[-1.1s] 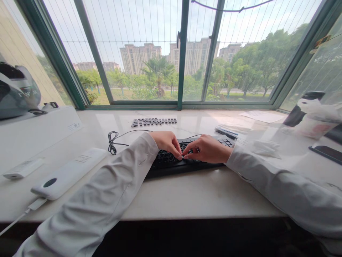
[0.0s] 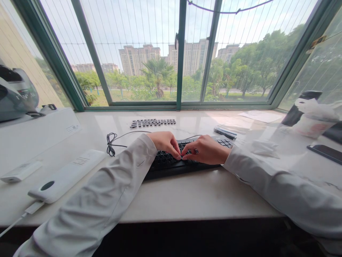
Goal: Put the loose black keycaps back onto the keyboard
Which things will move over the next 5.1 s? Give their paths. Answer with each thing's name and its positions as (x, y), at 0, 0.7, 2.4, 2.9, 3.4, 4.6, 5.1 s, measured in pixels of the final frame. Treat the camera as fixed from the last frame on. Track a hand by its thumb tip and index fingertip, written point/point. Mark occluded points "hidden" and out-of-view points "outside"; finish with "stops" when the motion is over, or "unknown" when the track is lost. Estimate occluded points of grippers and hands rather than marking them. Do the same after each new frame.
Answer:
black keycap: hidden hidden hidden hidden (158, 123) (179, 149) (178, 151)
right hand: (184, 158)/(183, 156) (187, 161)/(197, 163) (180, 135)/(180, 135) (161, 127)/(165, 125) (161, 122)/(164, 124) (182, 150)/(180, 145) (180, 151)/(180, 146)

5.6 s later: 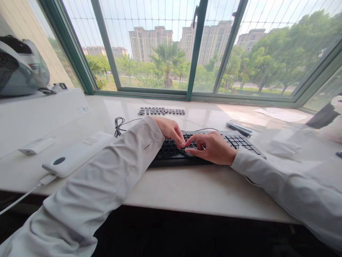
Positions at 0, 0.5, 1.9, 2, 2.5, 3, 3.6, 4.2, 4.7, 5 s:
left hand: (185, 147)/(185, 148) (183, 148)/(185, 146) (184, 152)/(178, 149) (185, 152)/(177, 150) (182, 130)/(175, 131) (172, 125)/(165, 126) (157, 120)/(151, 117) (157, 122)/(153, 117) (158, 122)/(154, 117) (166, 120)/(160, 120)
right hand: (187, 151)/(187, 146) (186, 151)/(187, 149) (190, 156)/(191, 154) (189, 156)/(191, 154) (195, 140)/(199, 145) (196, 149)/(193, 151) (193, 135)/(191, 136) (165, 113)/(169, 111) (165, 112)/(168, 112) (169, 110)/(174, 112)

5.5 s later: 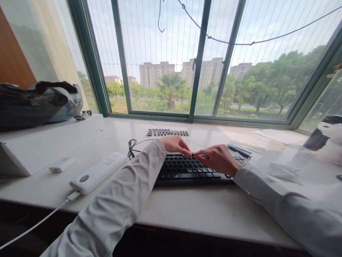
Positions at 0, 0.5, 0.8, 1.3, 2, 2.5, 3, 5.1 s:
black keycap: (192, 154) (191, 161) (192, 159) (186, 169) (185, 170) (185, 171) (186, 172) hidden
left hand: (192, 156)/(190, 155) (191, 163)/(191, 160) (191, 163)/(191, 159) (187, 169)/(186, 166) (185, 171)/(182, 166) stops
right hand: (197, 156)/(194, 154) (194, 163)/(191, 160) (194, 161)/(193, 157) (189, 168)/(189, 166) (190, 169)/(186, 167) (192, 170)/(188, 169) unknown

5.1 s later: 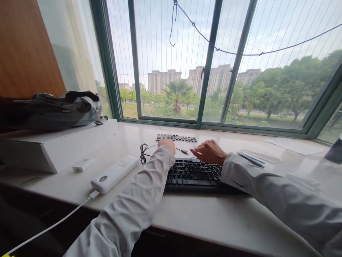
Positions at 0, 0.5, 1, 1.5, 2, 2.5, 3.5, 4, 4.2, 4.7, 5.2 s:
black keycap: hidden hidden hidden (189, 141) (200, 160) (201, 161) (191, 175) stops
right hand: (192, 151)/(199, 155) (177, 139)/(179, 139) (176, 142)/(177, 138) (192, 142)/(192, 142) (204, 161)/(201, 161) (204, 163)/(202, 162) (199, 175)/(194, 172) (199, 179)/(193, 176) stops

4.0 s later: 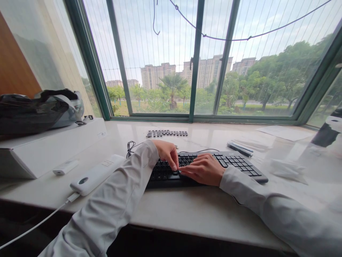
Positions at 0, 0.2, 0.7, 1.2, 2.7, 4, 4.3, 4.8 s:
left hand: (177, 171)/(178, 169) (177, 170)/(178, 168) (177, 171)/(178, 169) (176, 174)/(176, 167) (176, 177)/(172, 163) unknown
right hand: (184, 173)/(179, 170) (184, 173)/(180, 171) (185, 174)/(178, 171) (184, 174)/(177, 171) (179, 175)/(183, 176) (179, 193)/(171, 168) (181, 186)/(174, 165) (183, 174)/(179, 163)

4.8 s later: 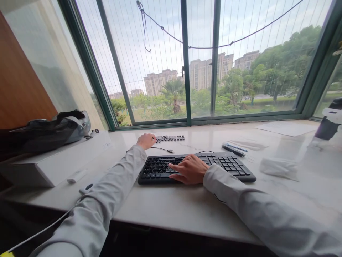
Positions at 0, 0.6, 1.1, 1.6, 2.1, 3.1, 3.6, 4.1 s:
black keycap: hidden hidden hidden hidden (166, 164) (162, 172) stops
left hand: (157, 141)/(155, 140) (159, 141)/(162, 141) (159, 140)/(160, 140) (162, 140)/(163, 139) (164, 164)/(167, 161) (162, 173)/(166, 168) stops
right hand: (171, 177)/(170, 166) (172, 172)/(173, 167) (173, 171)/(173, 167) (173, 171)/(173, 168) (173, 171)/(170, 167) (169, 176)/(169, 174) stops

